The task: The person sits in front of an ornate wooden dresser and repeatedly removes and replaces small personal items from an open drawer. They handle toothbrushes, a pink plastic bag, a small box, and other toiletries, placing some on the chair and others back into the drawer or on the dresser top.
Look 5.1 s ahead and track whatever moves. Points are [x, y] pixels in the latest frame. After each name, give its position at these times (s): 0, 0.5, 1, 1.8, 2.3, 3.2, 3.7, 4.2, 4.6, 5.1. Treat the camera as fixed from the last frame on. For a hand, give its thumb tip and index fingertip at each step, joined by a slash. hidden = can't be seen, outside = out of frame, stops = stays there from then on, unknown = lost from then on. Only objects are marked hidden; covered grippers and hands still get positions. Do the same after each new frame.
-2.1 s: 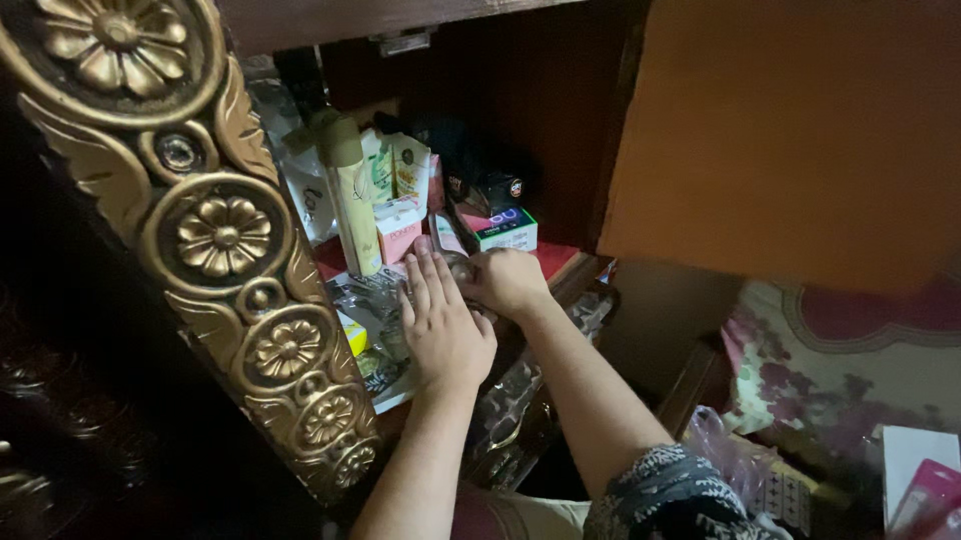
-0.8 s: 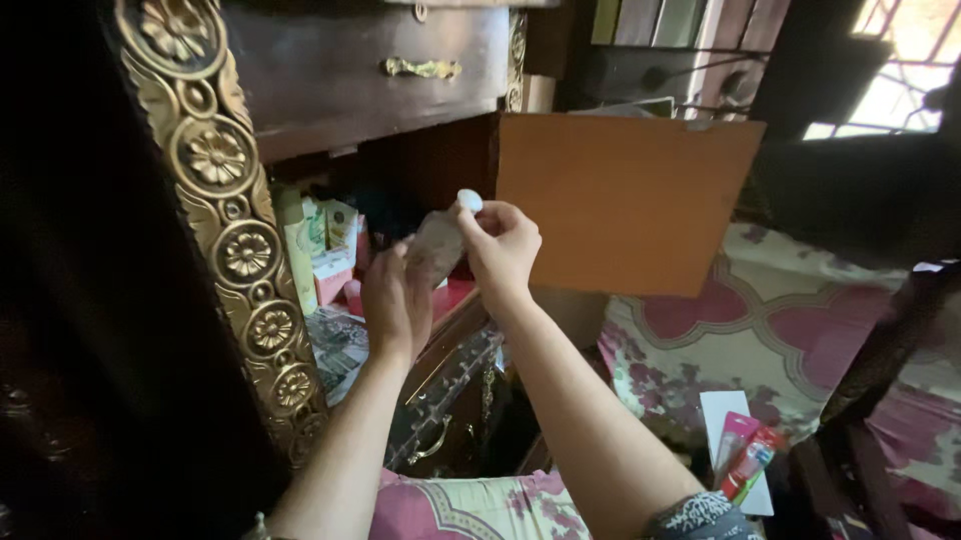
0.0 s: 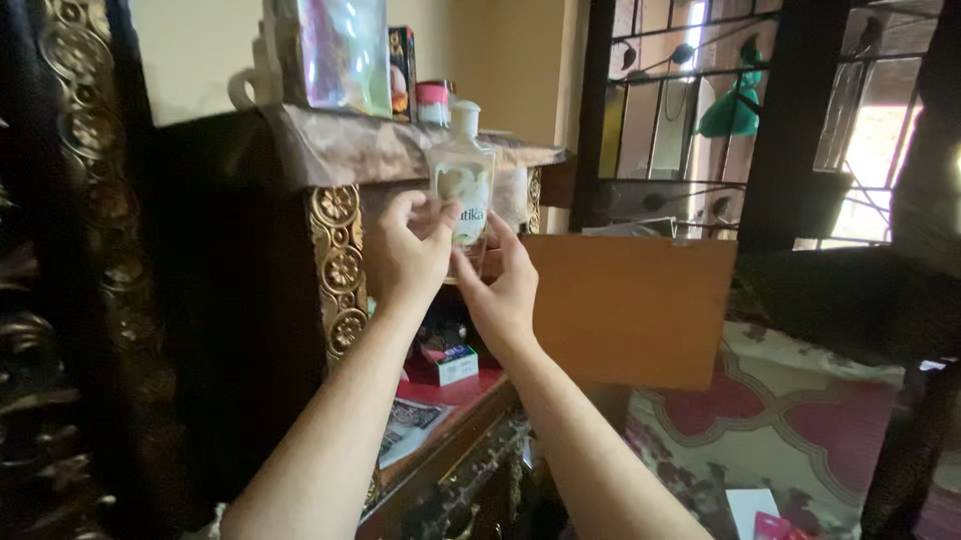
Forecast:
clear Vatika hair oil bottle: [463, 195] [460, 33] [489, 4] [536, 79] [481, 74] [459, 70] [459, 70] [459, 70] [459, 70] hidden
left hand: [455, 206]/[426, 200] [432, 134]/[428, 88] [415, 149]/[413, 70] [422, 185]/[412, 75] [430, 183]/[414, 69] [427, 183]/[406, 70] [420, 194]/[412, 98] [431, 243]/[421, 177] [443, 322]/[435, 271] [448, 395]/[432, 343]
right hand: [456, 255]/[489, 213] [439, 168]/[501, 124] [442, 117]/[474, 107] [521, 130]/[535, 125] [491, 128]/[504, 113] [475, 138]/[486, 132] [477, 181]/[506, 140] [450, 235]/[479, 188] [447, 312]/[471, 267] [462, 357]/[477, 319]

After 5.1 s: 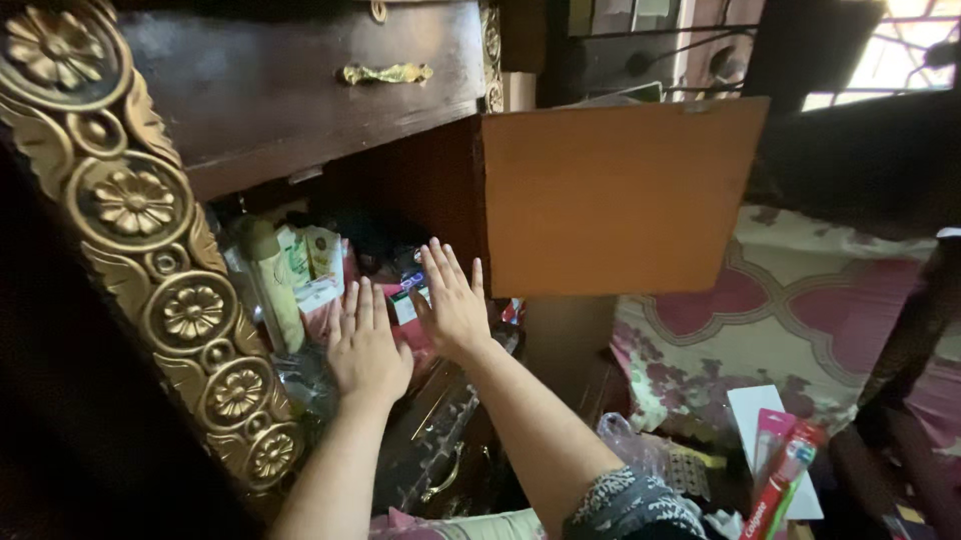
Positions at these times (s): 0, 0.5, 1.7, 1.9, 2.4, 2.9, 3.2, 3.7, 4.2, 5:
small pink talcum powder bottle: [346, 334] [346, 334] [346, 334] [351, 329] [364, 317] [376, 306] [383, 300] [403, 298] [437, 271] [375, 140]
left hand: [401, 341]/[371, 282] [409, 344]/[378, 301] [396, 344]/[364, 297] [398, 345]/[362, 296] [399, 345]/[364, 295] [402, 344]/[360, 297] [406, 343]/[359, 302] [402, 339]/[378, 311] [445, 317]/[416, 287] [348, 185]/[426, 191]
right hand: [412, 294]/[426, 244] [409, 316]/[428, 267] [371, 332]/[368, 309] [370, 325]/[369, 307] [373, 322]/[373, 307] [369, 302]/[372, 266] [385, 289]/[388, 257] [408, 296]/[418, 269] [435, 256]/[463, 222] [428, 184]/[423, 165]

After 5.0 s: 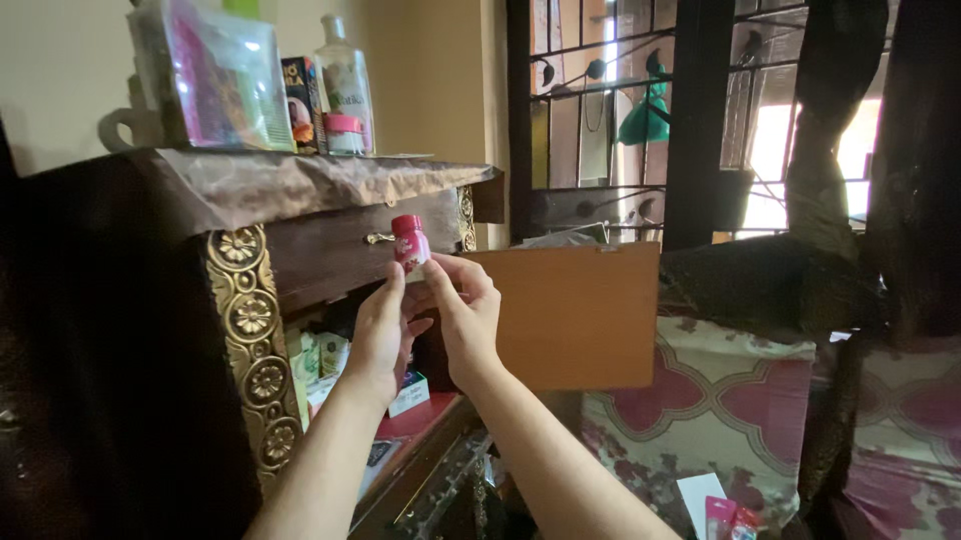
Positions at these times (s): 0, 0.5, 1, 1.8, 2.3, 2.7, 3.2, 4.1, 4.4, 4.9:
small pink talcum powder bottle: [411, 247] [379, 201] [364, 136] [342, 143] [338, 141] [343, 144] [337, 134] hidden hidden hidden
left hand: [393, 268]/[427, 273] [373, 222]/[389, 226] [319, 172]/[316, 157] [333, 214]/[303, 159] [314, 232]/[301, 166] [331, 246]/[306, 168] [355, 255]/[333, 178] [421, 401]/[387, 352] [402, 406]/[391, 367] [428, 416]/[384, 368]
right hand: [429, 267]/[427, 260] [381, 246]/[406, 212] [355, 166]/[380, 145] [331, 168]/[355, 156] [329, 158]/[359, 154] [339, 164]/[358, 167] [367, 192]/[401, 170] [424, 361]/[447, 318] [422, 389]/[441, 346] [404, 380]/[429, 342]

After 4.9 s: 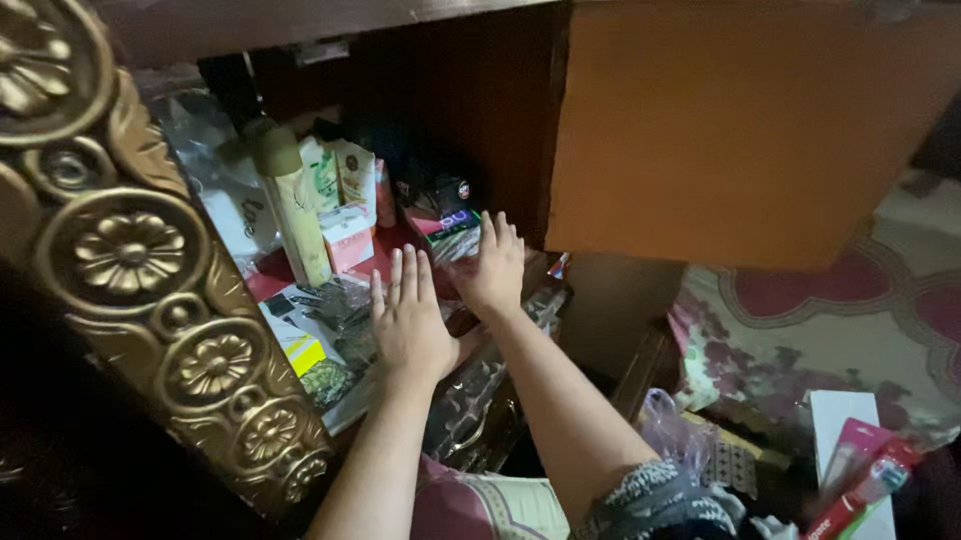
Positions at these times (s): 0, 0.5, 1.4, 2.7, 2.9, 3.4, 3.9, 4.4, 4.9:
flat black smartphone: hidden hidden hidden hidden hidden [435, 202] [463, 219] [603, 178] outside
green and white phone box: [453, 235] [453, 235] [455, 240] [477, 300] stops
left hand: [476, 327]/[416, 250] [455, 320]/[419, 244] [472, 328]/[413, 253] [440, 296]/[421, 251] [456, 313]/[422, 260] [481, 336]/[418, 260] [476, 342]/[426, 262] [509, 286]/[456, 182] [613, 130]/outside
right hand: [446, 262]/[487, 210] [438, 249]/[452, 219] [422, 259]/[467, 215] [417, 246]/[435, 183] [423, 229]/[432, 197] [425, 236]/[433, 205] [492, 255]/[471, 228] [606, 237]/[590, 200] [755, 37]/outside

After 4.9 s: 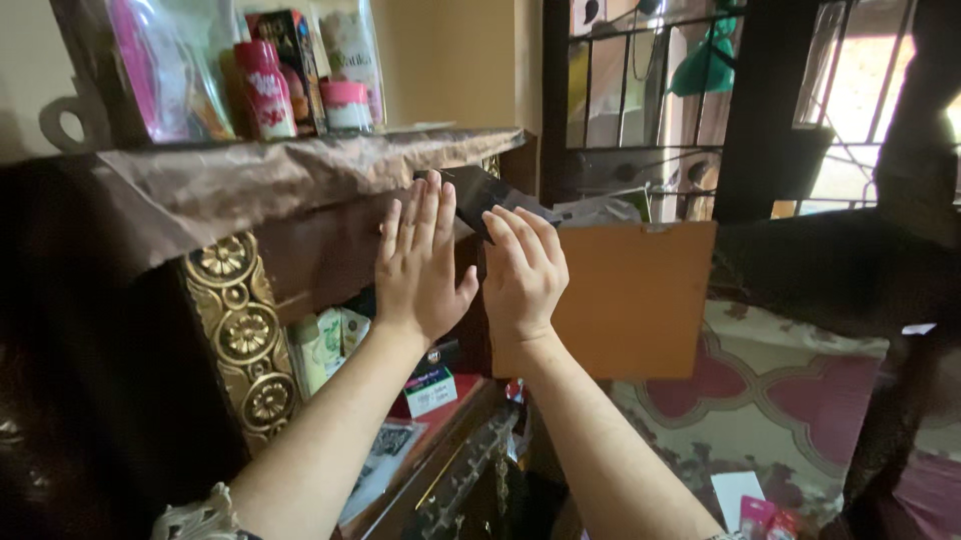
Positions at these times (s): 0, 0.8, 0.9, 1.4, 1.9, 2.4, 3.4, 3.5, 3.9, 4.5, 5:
flat black smartphone: [480, 197] [467, 104] [466, 106] [460, 125] [452, 127] [446, 137] [435, 101] [435, 101] hidden hidden hidden
black box with gold print: [429, 357] [429, 357] [429, 357] [429, 357] [429, 357] [429, 357] [429, 357] [429, 357] [429, 357] [429, 357] [413, 320]
left hand: [472, 269]/[443, 184] [484, 191]/[439, 101] [477, 185]/[438, 95] [456, 192]/[421, 116] [448, 221]/[421, 134] [454, 233]/[422, 141] [442, 296]/[432, 239] [437, 313]/[429, 262] [423, 353]/[412, 311] [403, 348]/[402, 322] [411, 355]/[409, 335]
right hand: [493, 240]/[490, 215] [498, 128]/[485, 104] [497, 124]/[483, 99] [484, 136]/[469, 110] [477, 141]/[465, 111] [469, 149]/[466, 136] [470, 287]/[464, 233] [466, 306]/[461, 253] [453, 345]/[445, 296] [445, 347]/[428, 316] [441, 351]/[422, 325]

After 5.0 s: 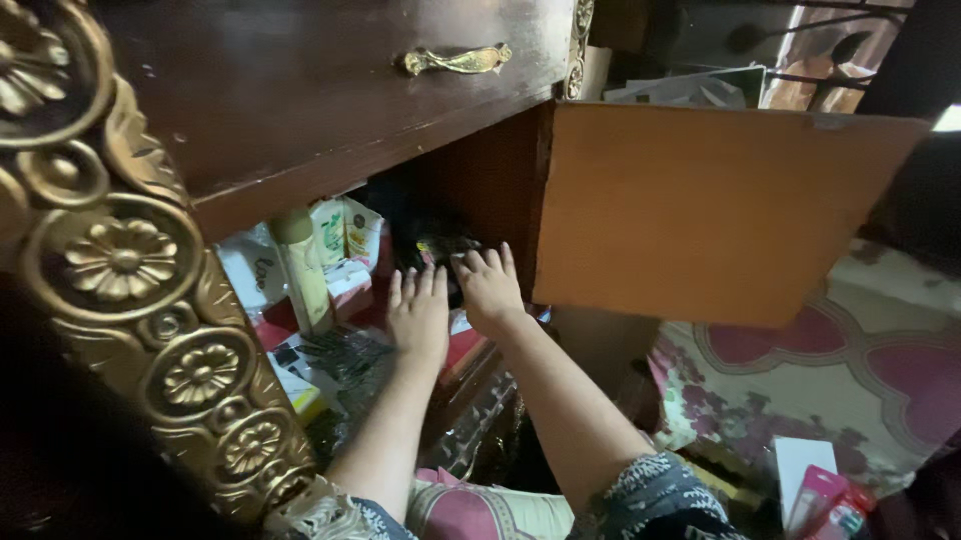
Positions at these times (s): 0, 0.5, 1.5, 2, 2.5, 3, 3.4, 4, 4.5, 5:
black box with gold print: [446, 255] [466, 268] [642, 355] [768, 400] outside outside outside outside outside outside
left hand: [440, 292]/[439, 266] [449, 314]/[451, 303] [571, 390]/[574, 378] [655, 425]/[661, 406] [797, 504]/[824, 469] outside/[946, 525] outside outside outside/[946, 516] outside/[898, 501]
right hand: [477, 289]/[456, 255] [482, 315]/[477, 288] [576, 407]/[598, 363] [684, 433]/[692, 384] [844, 510]/[864, 461] outside outside outside outside outside

